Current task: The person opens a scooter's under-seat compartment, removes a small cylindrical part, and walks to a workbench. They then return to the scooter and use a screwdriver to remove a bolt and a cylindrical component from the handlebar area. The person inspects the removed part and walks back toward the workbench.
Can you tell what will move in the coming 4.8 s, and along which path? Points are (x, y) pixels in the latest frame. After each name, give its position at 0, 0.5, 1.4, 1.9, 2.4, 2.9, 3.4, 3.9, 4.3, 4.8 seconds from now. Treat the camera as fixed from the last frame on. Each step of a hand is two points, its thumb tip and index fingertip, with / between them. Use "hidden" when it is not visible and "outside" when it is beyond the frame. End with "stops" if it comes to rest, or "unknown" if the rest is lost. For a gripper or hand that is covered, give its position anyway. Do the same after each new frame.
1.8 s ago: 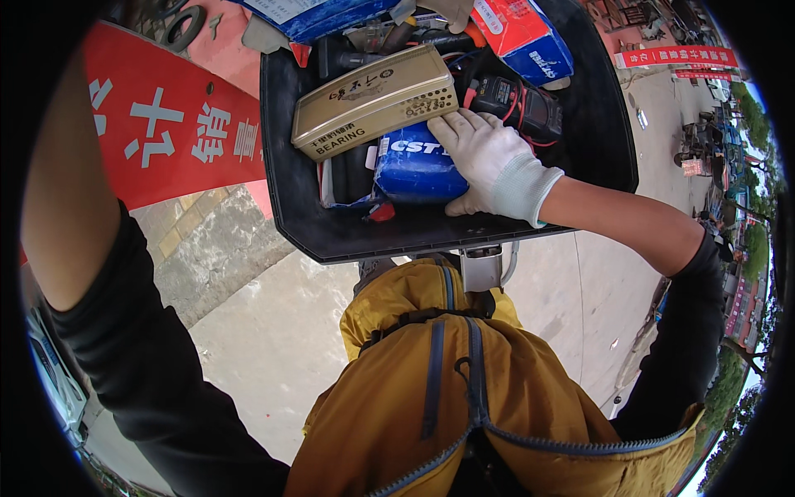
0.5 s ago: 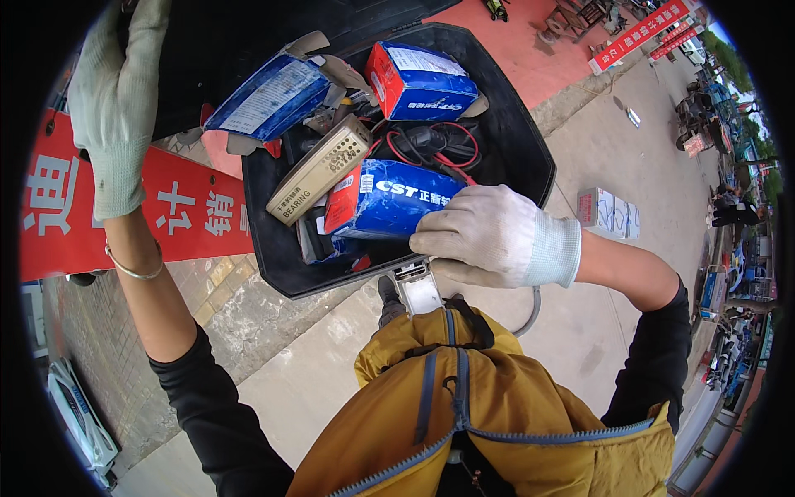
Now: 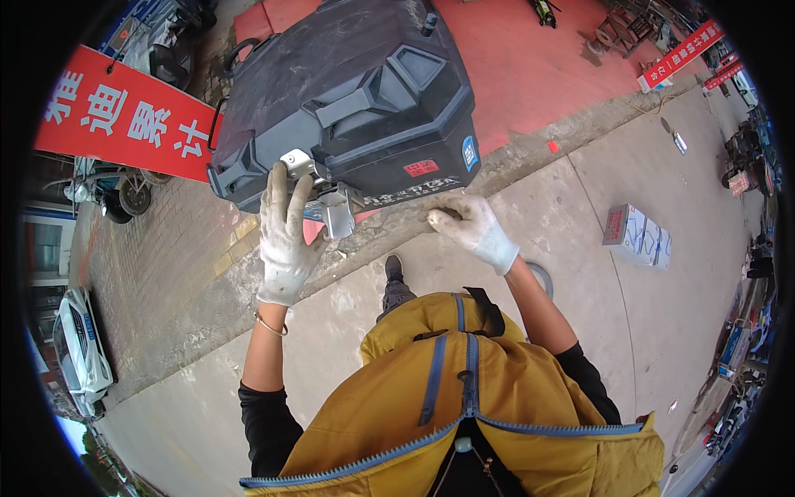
black top case lid: (338, 99) (326, 85) stops
scooter keys: hidden (341, 202) (356, 202) (316, 220) hidden hidden hidden hidden outside outside
left hand: (322, 225)/(306, 178) (315, 196)/(307, 185) (326, 199)/(305, 179) (297, 221)/(280, 213) (306, 251)/(301, 240) (418, 231)/(423, 236) (406, 80)/(393, 96) (360, 122)/(371, 137) (375, 127)/(390, 143) (417, 95)/(424, 124)
right hand: (435, 214)/(425, 205) (362, 204)/(352, 195) (357, 213)/(377, 205) (337, 229)/(346, 225) (363, 254)/(377, 260) (546, 148)/(541, 155) (569, 80)/(565, 86) (524, 19)/(523, 25) outside outside

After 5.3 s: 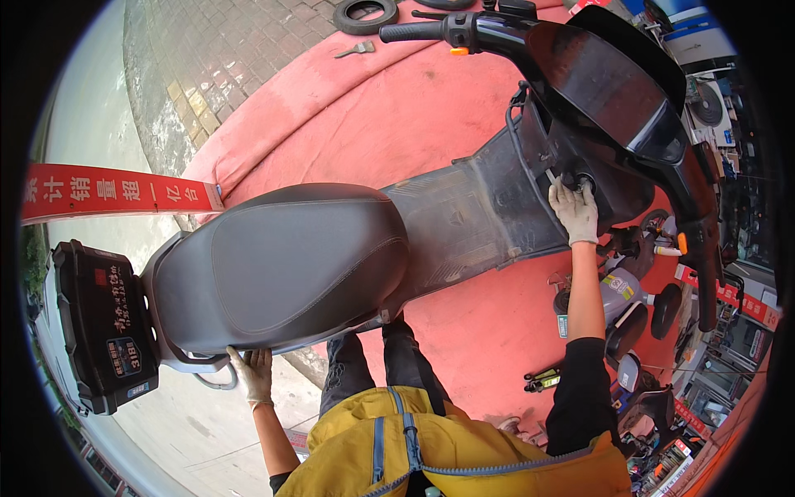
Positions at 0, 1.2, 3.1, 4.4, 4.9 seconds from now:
scooter keys: (554, 179) (503, 210) hidden hidden hidden
black scooter seat: (283, 267) (224, 257) hidden (435, 192) (358, 189)
green plastic tool case: hidden hidden (287, 241) (251, 265) (265, 249)
black battery charger: hidden (222, 328) (265, 295) (249, 295) (249, 295)
left hand: (225, 350)/(251, 344) (326, 337)/(313, 317) (265, 301)/(269, 265) (265, 278)/(263, 258) (259, 243)/(261, 220)
right hand: (588, 183)/(573, 175) (528, 204)/(524, 168) unknown

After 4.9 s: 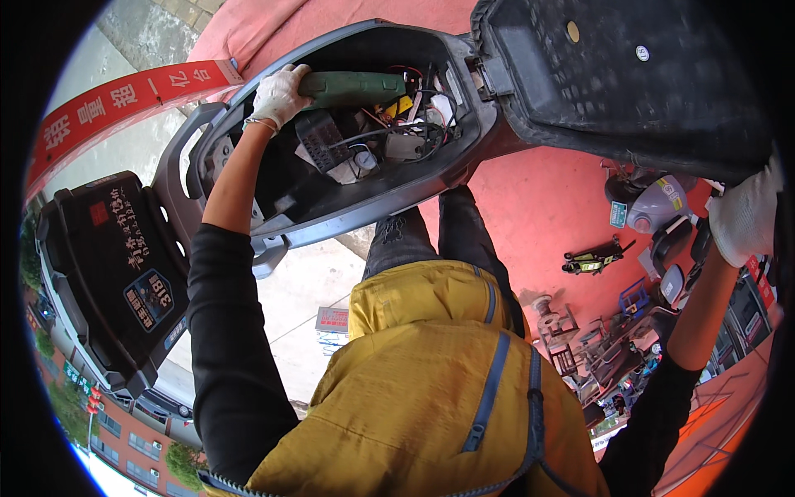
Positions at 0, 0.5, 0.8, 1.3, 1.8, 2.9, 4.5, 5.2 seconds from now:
scooter keys: hidden hidden hidden (536, 243) hidden hidden (645, 339) hidden
black scooter seat: outside outside outside (396, 158) (396, 158) hidden hidden hidden
green plastic tool case: (350, 88) (343, 121) (419, 303) hidden hidden hidden hidden hidden
left hand: (309, 97)/(310, 69) (287, 98)/(291, 82) (334, 185)/(336, 180) (435, 214)/(434, 209) (546, 286)/(541, 277) (610, 347)/(608, 343) (670, 330)/(669, 328) (703, 305)/(701, 303)

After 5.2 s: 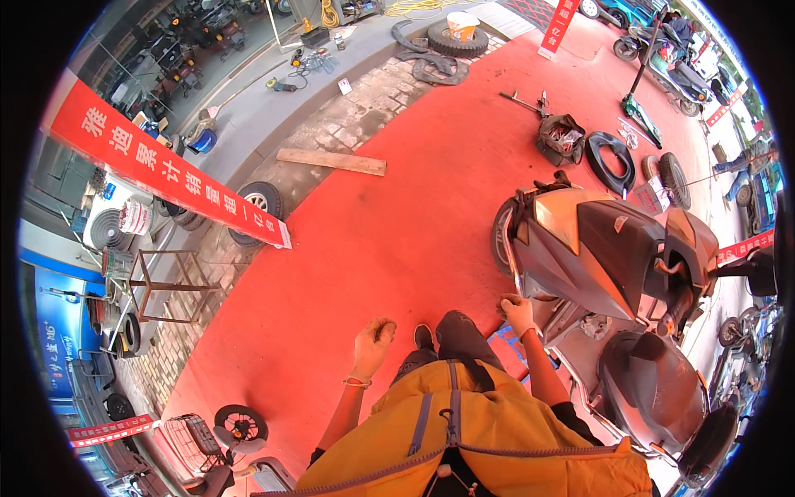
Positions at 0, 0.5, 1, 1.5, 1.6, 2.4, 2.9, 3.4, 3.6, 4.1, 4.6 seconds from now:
clear plastic parts bag: hidden hidden hidden (569, 136) (569, 136) (569, 136) (569, 136) (569, 133) (568, 135) (565, 122) (568, 119)
orange-handled scissors: hidden hidden hidden hidden hidden hidden (564, 151) (567, 147) (568, 145) (562, 130) (568, 120)
left hand: (391, 325)/(394, 325) (384, 177)/(388, 182) (444, 89)/(444, 97) (503, 71)/(497, 76) (516, 75)/(512, 79) (545, 85)/(544, 87) (547, 126)/(550, 127) (558, 152)/(556, 145) (560, 155)/(556, 149) (553, 137)/(552, 135) (561, 164)/(557, 158)
right hand: (505, 301)/(499, 299) (500, 254)/(498, 253) (525, 187)/(523, 186) (507, 211)/(508, 209) (506, 214)/(509, 212) (565, 162)/(561, 165) (563, 158)/(569, 171) (560, 169)/(565, 174) (566, 168)/(568, 173) (575, 162)/(575, 166) (576, 161)/(576, 164)

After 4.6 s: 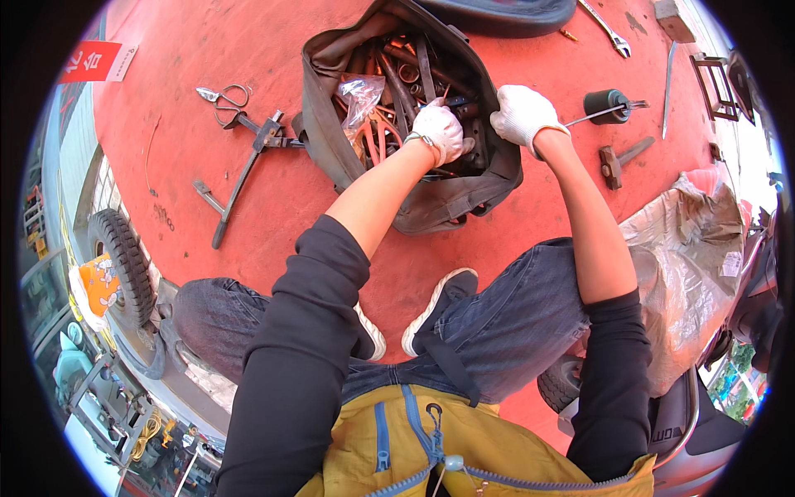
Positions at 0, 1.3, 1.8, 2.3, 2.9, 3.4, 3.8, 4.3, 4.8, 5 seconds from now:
olive canvas tool bag: (410, 121) (398, 122) (403, 128) (404, 130) (399, 145) (403, 132) (403, 128) (405, 127) (401, 122) (394, 118)
orange-handled scissors: (380, 132) (380, 132) (380, 132) (380, 132) (380, 132) (365, 114) (392, 122) (396, 150) stops
long rusty spring-loaded tool: (429, 84) (345, 143) (362, 209) (367, 79) stops
left hand: (468, 145)/(442, 141) (420, 190)/(387, 173) (405, 218)/(388, 200) (404, 108)/(403, 84) (396, 254)/(398, 241) (399, 144)/(379, 131) (424, 141)/(393, 126) (405, 201)/(404, 179) (343, 231)/(342, 200) (270, 320)/(269, 282)
right hand: (504, 114)/(503, 110) (486, 133)/(485, 127) (487, 126)/(500, 123) (490, 130)/(502, 132) (456, 234)/(443, 218) (472, 238)/(470, 237) (470, 232)/(469, 231) (450, 220)/(451, 214) (471, 208)/(476, 212) (564, 266)/(556, 274)

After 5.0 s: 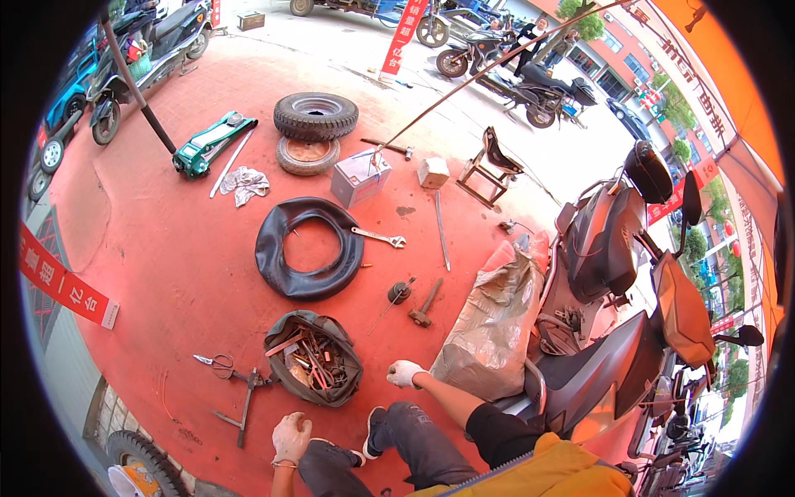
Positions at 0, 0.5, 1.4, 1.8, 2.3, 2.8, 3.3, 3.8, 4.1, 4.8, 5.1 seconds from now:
left hand: (308, 423)/(302, 417) (288, 477)/(287, 475) outside outside outside outside outside unknown
right hand: (389, 379)/(392, 383) (444, 413)/(443, 417) (382, 396)/(382, 396) (326, 370)/(325, 372) (290, 397)/(289, 399) (250, 477)/(250, 475) outside unknown

